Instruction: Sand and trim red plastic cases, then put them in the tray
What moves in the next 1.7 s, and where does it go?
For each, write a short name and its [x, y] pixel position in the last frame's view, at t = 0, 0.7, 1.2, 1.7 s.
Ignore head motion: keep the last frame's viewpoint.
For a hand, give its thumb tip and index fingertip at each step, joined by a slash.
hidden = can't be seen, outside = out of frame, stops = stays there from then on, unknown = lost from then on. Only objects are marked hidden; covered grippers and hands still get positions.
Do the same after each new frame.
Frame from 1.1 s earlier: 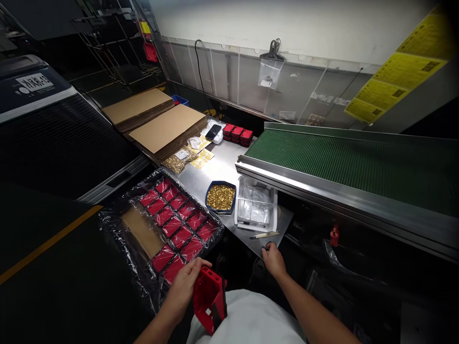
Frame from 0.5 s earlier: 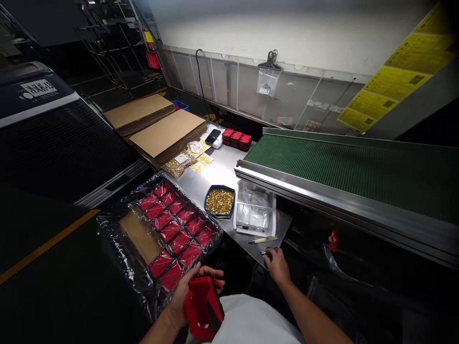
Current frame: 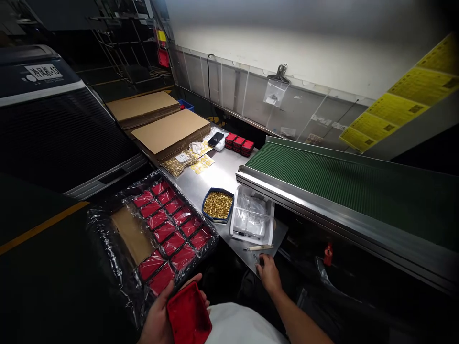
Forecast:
red and black plastic cases: [189, 314] [171, 309] [151, 338] [158, 332]
left hand: [177, 280]/[201, 277] [151, 287]/[168, 291] [141, 298]/[156, 309] [140, 301]/[164, 307]
right hand: [260, 264]/[259, 259] [239, 220]/[242, 222] [244, 220]/[244, 224] [246, 220]/[247, 224]

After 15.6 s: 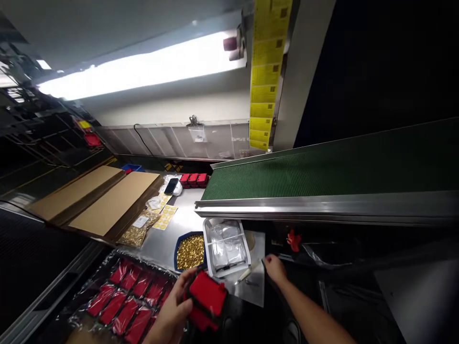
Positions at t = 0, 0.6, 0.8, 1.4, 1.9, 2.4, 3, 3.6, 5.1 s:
red and black plastic cases: [207, 297] [189, 330] [201, 323] [187, 338] [180, 327] [194, 313] [204, 336] [196, 298] outside
beige sanding block: [249, 241] [256, 240] [257, 267] [214, 334] [196, 321] [222, 273] [212, 258] [212, 257] [251, 240]
left hand: [191, 296]/[196, 268] [164, 309]/[178, 288] [179, 298]/[191, 285] [172, 297]/[187, 291] [164, 294]/[182, 297] [179, 340]/[153, 296] [181, 305]/[208, 287] [197, 338]/[187, 268] [175, 328]/[182, 327]
right hand: [263, 258]/[266, 264] [252, 244]/[256, 250] [251, 267]/[254, 265] [212, 335]/[204, 324] [198, 327]/[197, 318] [223, 268]/[215, 271] [213, 259]/[207, 259] [202, 288]/[215, 246] [256, 258]/[257, 260]

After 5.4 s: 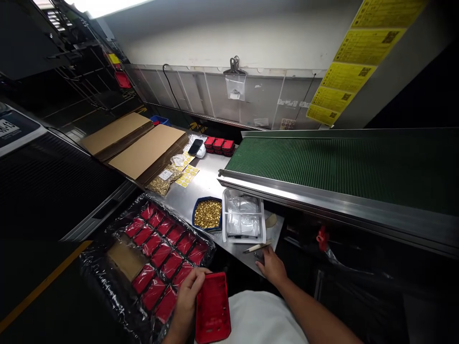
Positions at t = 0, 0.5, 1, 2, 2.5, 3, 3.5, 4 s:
red and black plastic cases: [213, 307] [214, 289] [209, 292] [216, 304] [209, 296] [213, 301] [216, 308] [216, 299]
small metal trimming tool: [259, 257] [256, 256] [207, 269] [210, 272] [201, 281] [210, 275] [204, 277] [218, 267]
left hand: [206, 274]/[209, 279] [196, 256]/[219, 256] [191, 254]/[216, 250] [197, 260]/[223, 264] [187, 261]/[216, 253] [190, 261]/[218, 257] [199, 258]/[224, 267] [196, 257]/[225, 266]
right hand: [259, 262]/[260, 255] [254, 259]/[255, 258] [211, 278]/[206, 274] [215, 278]/[209, 280] [206, 281]/[203, 297] [213, 278]/[210, 284] [211, 279]/[206, 273] [226, 277]/[217, 267]

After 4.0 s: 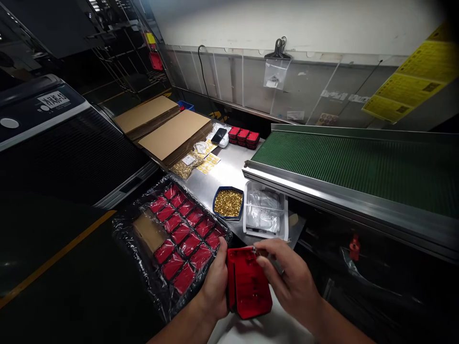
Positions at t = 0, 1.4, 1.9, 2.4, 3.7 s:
red and black plastic cases: [249, 282] [259, 268] [256, 260] [267, 256] [256, 287]
small metal trimming tool: [259, 252] [266, 236] [281, 227] hidden [285, 249]
left hand: [228, 239]/[258, 253] [273, 286]/[259, 249] [259, 274]/[247, 251] [265, 277]/[256, 268] [269, 316]/[255, 256]
right hand: [265, 264]/[257, 252] [272, 232]/[264, 241] [282, 220]/[274, 230] unknown

